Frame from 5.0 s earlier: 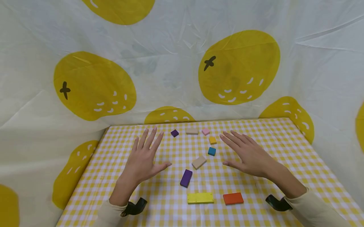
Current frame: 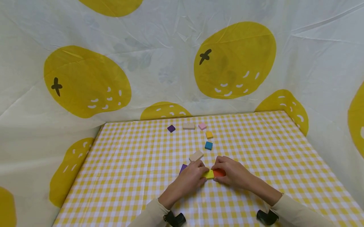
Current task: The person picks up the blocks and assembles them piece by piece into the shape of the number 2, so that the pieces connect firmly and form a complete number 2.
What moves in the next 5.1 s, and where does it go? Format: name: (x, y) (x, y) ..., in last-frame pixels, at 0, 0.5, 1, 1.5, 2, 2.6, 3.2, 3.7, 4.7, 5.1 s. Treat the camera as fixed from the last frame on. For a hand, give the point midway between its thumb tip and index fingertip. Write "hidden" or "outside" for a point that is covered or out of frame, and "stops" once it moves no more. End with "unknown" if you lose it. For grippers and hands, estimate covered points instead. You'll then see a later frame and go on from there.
long purple block: (183, 170) (183, 170) (183, 170) (183, 170) (183, 170) (183, 170) (185, 171) (184, 168) (189, 164) (190, 162)
left hand: (212, 176) (212, 176) (212, 176) (210, 174) (195, 165) (190, 167) (190, 170) (190, 168) (195, 163) (197, 162)

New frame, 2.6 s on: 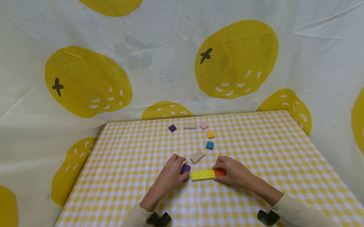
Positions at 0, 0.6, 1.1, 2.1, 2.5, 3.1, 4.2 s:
long purple block: (185, 172) (186, 171) (185, 168) (190, 164) (191, 162) (195, 162) (197, 162)
wide natural wood block: (197, 156) (197, 156) (197, 156) (199, 154) (200, 153) (201, 152) (203, 151)
left hand: (191, 167) (191, 170) (191, 168) (197, 163) (198, 162) (201, 162) (203, 162)

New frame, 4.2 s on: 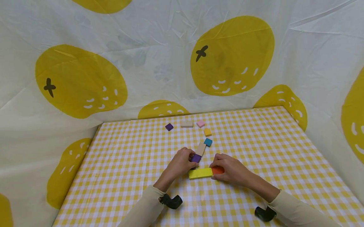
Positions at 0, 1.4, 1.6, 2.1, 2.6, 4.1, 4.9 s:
long yellow block: (200, 173) (200, 173) (200, 173) (200, 173) (200, 173) (205, 172) (209, 172)
left hand: (201, 160) (202, 161) (202, 161) (202, 161) (201, 161) (214, 170) (217, 173)

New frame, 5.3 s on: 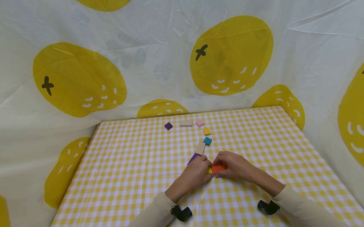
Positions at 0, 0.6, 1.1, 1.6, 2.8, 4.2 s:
right hand: (218, 172) (216, 154) (208, 148) (204, 150) (202, 154) (211, 144)

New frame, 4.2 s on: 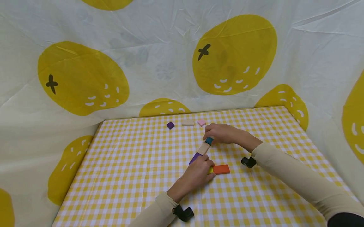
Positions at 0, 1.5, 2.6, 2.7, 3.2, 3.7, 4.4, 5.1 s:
right hand: (213, 144) (212, 143) (210, 134) (211, 133) (211, 130) (213, 132) (212, 132) (208, 132)

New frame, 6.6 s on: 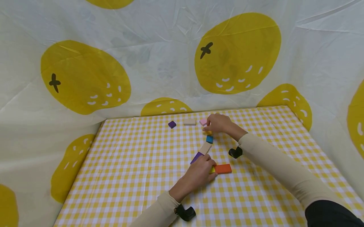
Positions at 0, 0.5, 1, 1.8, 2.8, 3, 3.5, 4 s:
right hand: (209, 129) (207, 121) (207, 119) (206, 121) (206, 124) stops

